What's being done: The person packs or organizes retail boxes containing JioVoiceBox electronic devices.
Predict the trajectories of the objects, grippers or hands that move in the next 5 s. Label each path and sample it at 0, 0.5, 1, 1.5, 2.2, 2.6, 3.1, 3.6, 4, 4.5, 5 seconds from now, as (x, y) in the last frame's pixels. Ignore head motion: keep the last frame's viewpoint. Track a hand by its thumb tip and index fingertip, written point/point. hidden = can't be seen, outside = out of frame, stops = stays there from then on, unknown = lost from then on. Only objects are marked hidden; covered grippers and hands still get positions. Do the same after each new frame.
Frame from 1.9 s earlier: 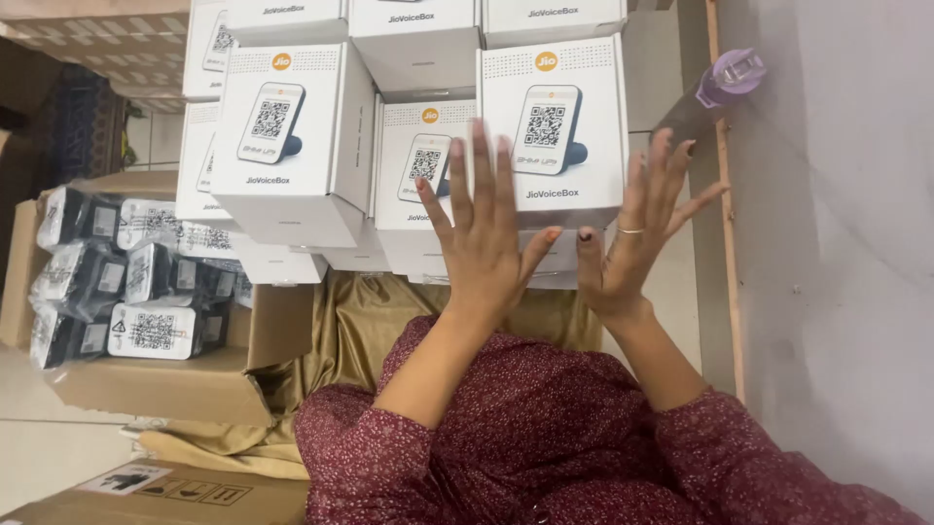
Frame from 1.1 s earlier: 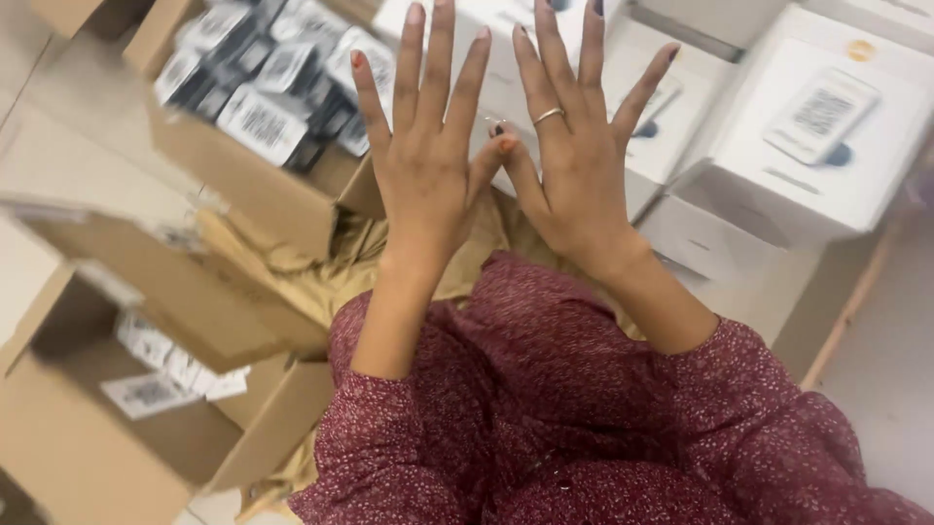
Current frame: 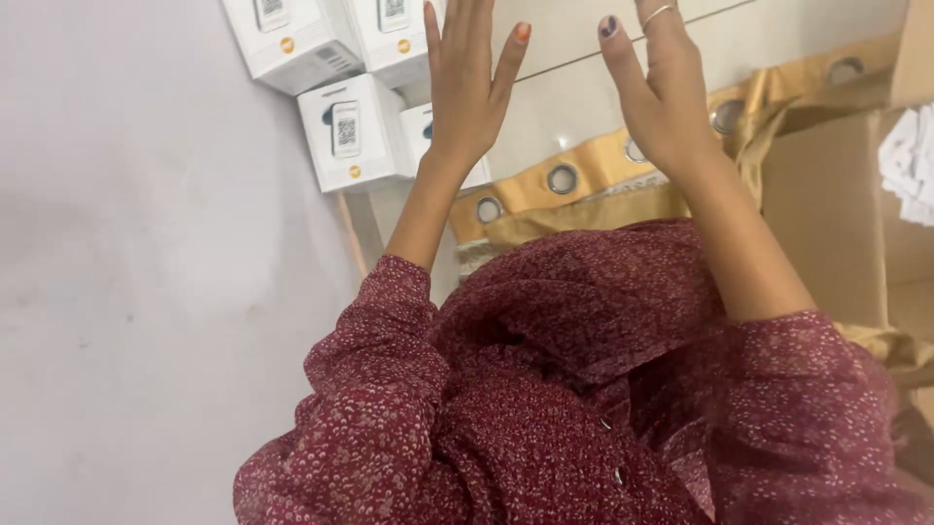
white JioVoiceBox retail box: (352, 134) (352, 134) (363, 20) (341, 11) outside outside outside outside (920, 240) outside (926, 224)
left hand: (525, 29)/outside (352, 58)/(331, 54) (355, 69)/(329, 60) (337, 67)/(329, 68) (359, 26)/outside outside outside outside (866, 206)/(864, 184) (883, 243)/outside (843, 248)/outside
right hand: (610, 20)/outside (412, 24)/(420, 19) (389, 40)/(416, 39) (374, 43)/(396, 20) outside outside outside outside outside outside outside

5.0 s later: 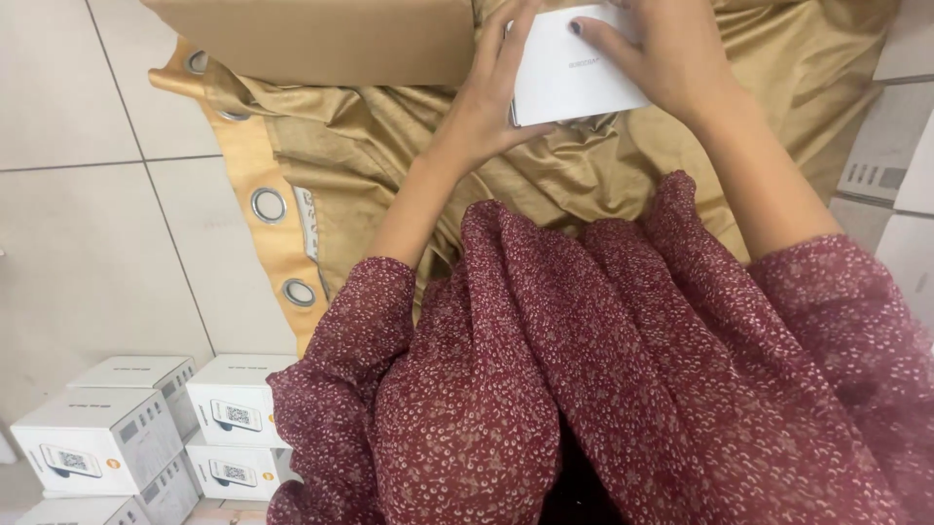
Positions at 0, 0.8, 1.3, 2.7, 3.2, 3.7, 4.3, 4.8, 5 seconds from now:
white JioVoiceBox retail box: (581, 61) (587, 51) (613, 63) (578, 74) (582, 65) (586, 61) (584, 52) (578, 28) (578, 28)
left hand: (561, 136)/outside (556, 125)/outside (536, 57)/outside (540, 12)/(534, 12) (580, 66)/outside (584, 84)/outside (549, 25)/outside outside outside
right hand: (594, 30)/(617, 1) (654, 1)/(664, 20) outside/(780, 17) unknown

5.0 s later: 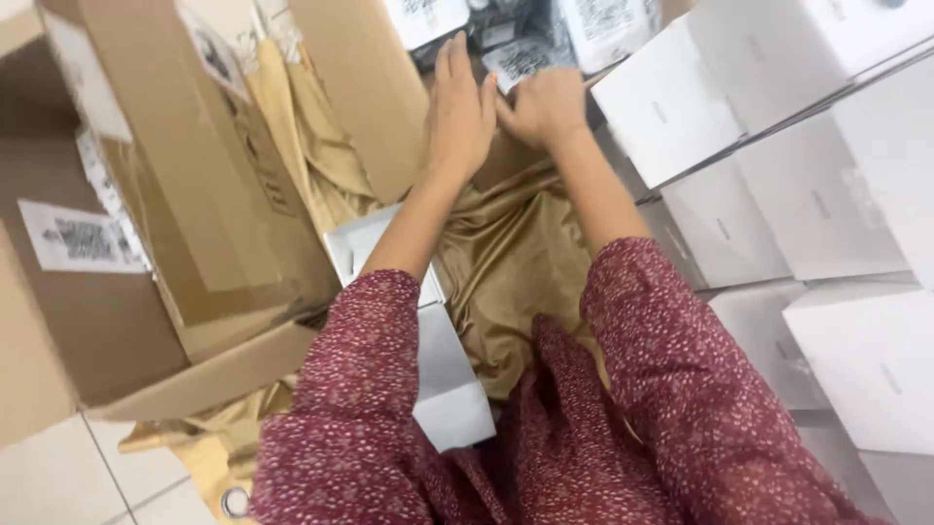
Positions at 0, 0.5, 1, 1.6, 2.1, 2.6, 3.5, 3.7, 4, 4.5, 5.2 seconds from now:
white JioVoiceBox retail box: (391, 270) (391, 270) (391, 270) (391, 270) (391, 270) (391, 270) (425, 309) (425, 309) (426, 306) (427, 303) (437, 298)
plastic-wrapped QR speaker device: hidden outside outside (378, 205) (449, 246) (435, 260) (417, 275) (416, 271) (413, 268) (414, 265) (429, 270)
left hand: (493, 74)/(458, 32) outside (506, 21)/(492, 1) (342, 254)/(336, 224) (396, 237)/(359, 213) (411, 255)/(369, 228) (415, 326)/(405, 249) (417, 306)/(401, 248) (417, 306)/(429, 263) (414, 296)/(425, 273) (445, 292)/(408, 221)
right hand: (493, 93)/(527, 106) (505, 127)/(534, 127) (505, 110)/(538, 121) (487, 174)/(487, 144) (449, 273)/(448, 262) (427, 297)/(420, 301) (433, 312)/(432, 268) (419, 322)/(413, 299) (446, 322)/(441, 320) (468, 273)/(458, 251) unknown

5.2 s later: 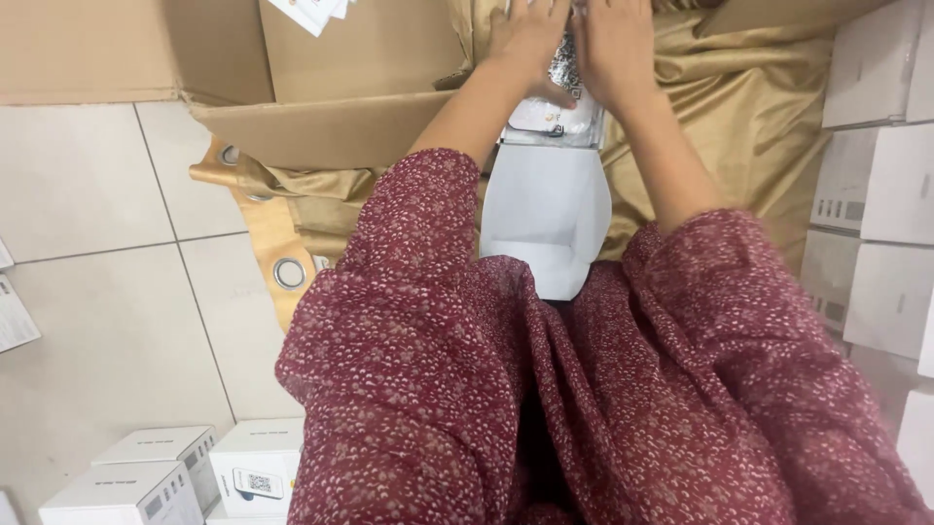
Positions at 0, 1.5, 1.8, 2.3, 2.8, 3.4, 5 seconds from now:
white JioVoiceBox retail box: (552, 114) (568, 103) (574, 92) (575, 80) (542, 132) stops
plastic-wrapped QR speaker device: (559, 73) (569, 63) (576, 52) (571, 36) (494, 108) stops
left hand: (562, 110)/outside (586, 123)/(537, 19) (567, 159)/(540, 50) (574, 130)/(573, 56) outside outside outside

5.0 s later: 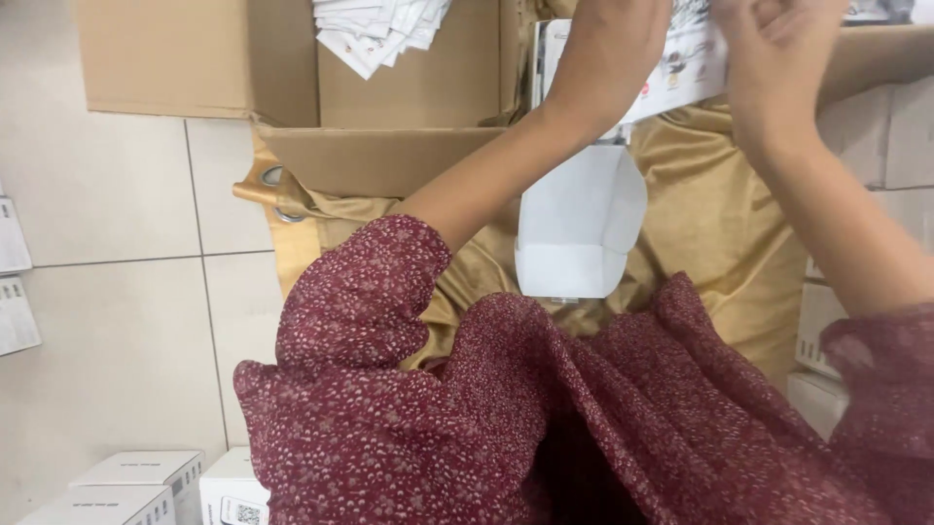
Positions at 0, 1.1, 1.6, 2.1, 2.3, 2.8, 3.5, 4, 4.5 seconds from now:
white JioVoiceBox retail box: (581, 128) (591, 118) (599, 117) (597, 114) (598, 117) (599, 120) (583, 129) (583, 134) (596, 96)
white QR code card: (674, 51) (595, 78) (606, 72) (606, 72) (602, 78) (599, 78) (585, 86) (585, 86) hidden
left hand: (663, 1)/(650, 8) (567, 61)/(552, 6) (604, 68)/(585, 12) (619, 97)/(575, 25) (622, 104)/(571, 39) (595, 116)/(574, 61) (498, 215)/(550, 187) (557, 185)/(545, 124) (599, 95)/(563, 60)

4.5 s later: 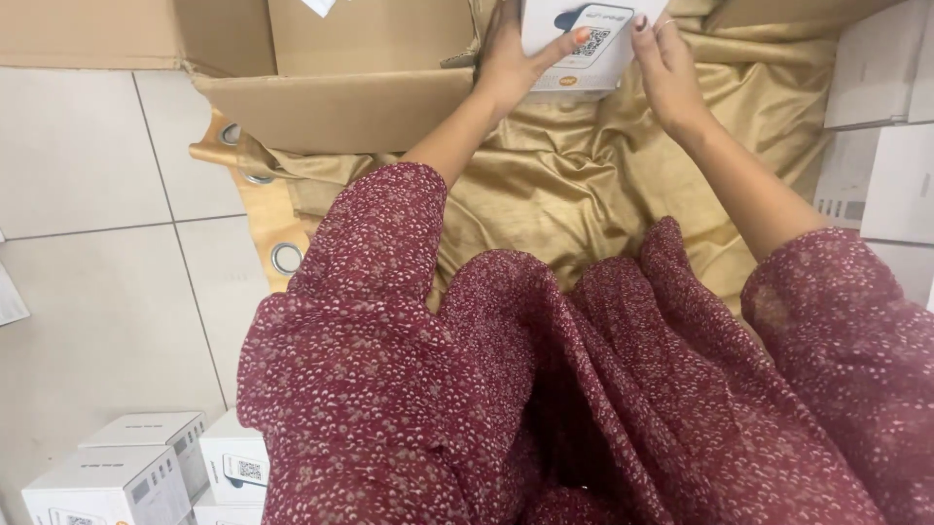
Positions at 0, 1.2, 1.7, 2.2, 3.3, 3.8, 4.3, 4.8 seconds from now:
white JioVoiceBox retail box: (581, 41) (575, 39) (570, 42) (599, 56) (604, 101) stops
left hand: (584, 39)/outside (521, 4)/outside outside (552, 111)/(506, 39) (542, 145)/(524, 50) (562, 163)/(549, 75) (565, 164)/(544, 80) (567, 167)/(537, 88)
right hand: (646, 24)/(625, 16) (629, 3)/(641, 12) (622, 17)/outside (744, 13)/(673, 4) (702, 108)/(658, 44) (696, 122)/(651, 57) (692, 122)/(648, 60) (686, 127)/(647, 62)

